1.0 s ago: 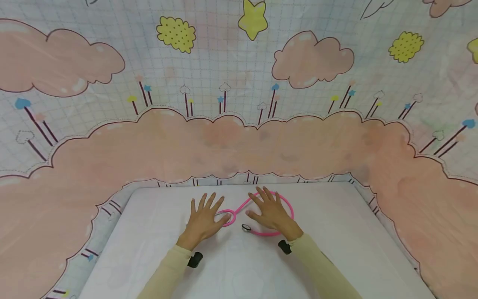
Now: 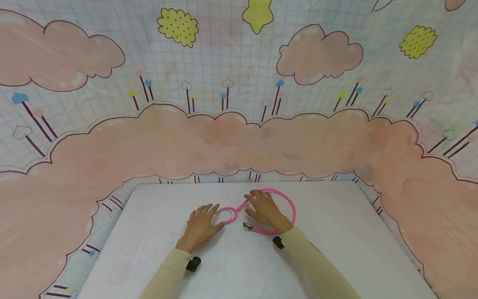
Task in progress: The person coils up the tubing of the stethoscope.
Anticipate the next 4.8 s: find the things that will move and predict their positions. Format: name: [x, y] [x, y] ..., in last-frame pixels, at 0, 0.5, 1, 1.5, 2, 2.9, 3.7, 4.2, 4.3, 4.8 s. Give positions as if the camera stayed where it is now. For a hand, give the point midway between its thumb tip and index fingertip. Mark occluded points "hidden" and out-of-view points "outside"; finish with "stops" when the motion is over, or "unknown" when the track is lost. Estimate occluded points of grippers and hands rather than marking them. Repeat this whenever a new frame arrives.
pink stethoscope: [246, 203] [245, 204] [245, 211] [245, 211] [246, 210] [248, 205] [254, 201] [254, 200] [255, 202] [257, 207]
left hand: [216, 214] [215, 216] [213, 219] [213, 221] [212, 222] [215, 220] [220, 218] [219, 217] [218, 217] [221, 223]
right hand: [240, 203] [240, 204] [244, 209] [244, 209] [244, 209] [245, 205] [258, 203] [259, 203] [259, 204] [261, 206]

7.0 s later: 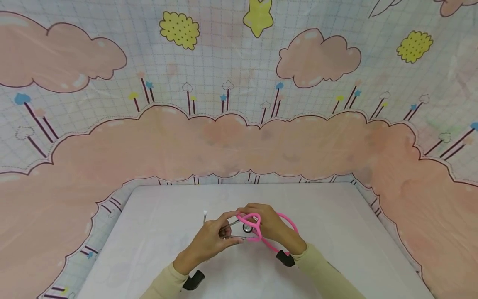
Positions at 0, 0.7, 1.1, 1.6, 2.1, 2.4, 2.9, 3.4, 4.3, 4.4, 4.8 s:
pink stethoscope: [255, 224] [249, 218] [239, 206] [226, 195] [220, 197] [220, 198] [221, 200] [227, 206] [246, 230] [248, 232] [251, 234]
left hand: [236, 228] [231, 222] [222, 211] [207, 196] [203, 194] [203, 194] [204, 196] [213, 203] [233, 230] [235, 232] [238, 235]
right hand: [234, 217] [237, 219] [238, 214] [241, 213] [239, 225] [238, 231] [239, 233] [240, 236] [248, 226] [247, 223] [244, 219]

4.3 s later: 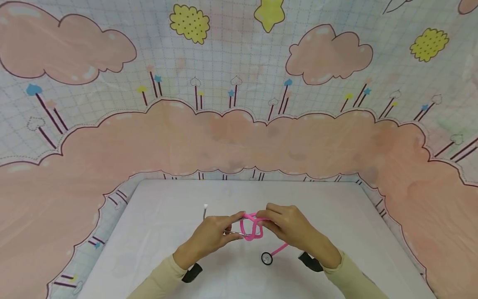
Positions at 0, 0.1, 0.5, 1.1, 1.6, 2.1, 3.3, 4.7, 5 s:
pink stethoscope: [252, 227] [253, 228] [256, 231] [259, 232] [256, 229] [248, 219] [233, 198] [241, 207] [244, 211]
left hand: [238, 226] [240, 228] [243, 232] [244, 235] [241, 230] [236, 219] [222, 201] [228, 209] [232, 212]
right hand: [253, 223] [253, 219] [250, 216] [246, 211] [244, 212] [245, 212] [251, 221] [253, 232] [255, 231]

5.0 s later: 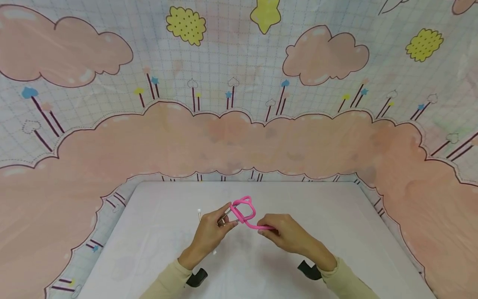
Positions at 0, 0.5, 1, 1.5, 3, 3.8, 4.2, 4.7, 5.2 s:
pink stethoscope: [243, 212] [249, 222] [254, 236] [257, 242] [246, 222] [236, 210] [231, 207] [234, 209] [237, 211]
left hand: [230, 214] [237, 222] [243, 236] [245, 242] [235, 222] [225, 213] [221, 209] [223, 211] [225, 212]
right hand: [253, 232] [253, 228] [255, 231] [251, 227] [244, 218] [241, 222] [239, 225] [239, 230] [237, 233]

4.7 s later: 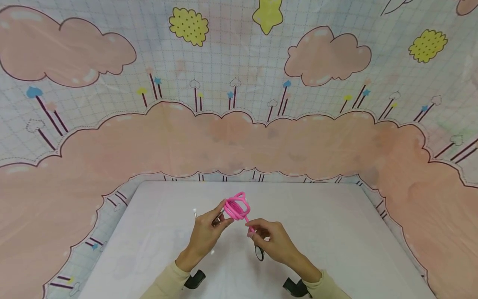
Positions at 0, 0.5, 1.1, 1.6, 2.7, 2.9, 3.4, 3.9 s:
pink stethoscope: [236, 209] [239, 212] [241, 211] [242, 212] [246, 213] [246, 212] [246, 214] [251, 221]
left hand: [225, 211] [227, 213] [229, 212] [232, 213] [235, 216] [236, 216] [236, 217] [240, 222]
right hand: [242, 230] [239, 234] [244, 232] [246, 230] [250, 223] [251, 221] [250, 214] [251, 213]

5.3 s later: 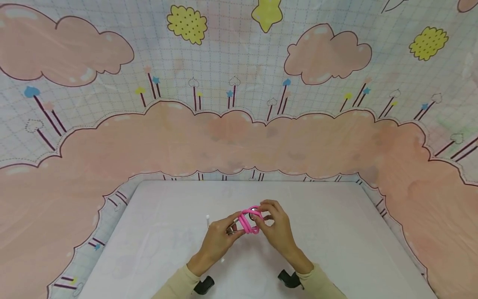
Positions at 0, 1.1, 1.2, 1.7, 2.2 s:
right hand: [249, 214] [254, 207] stops

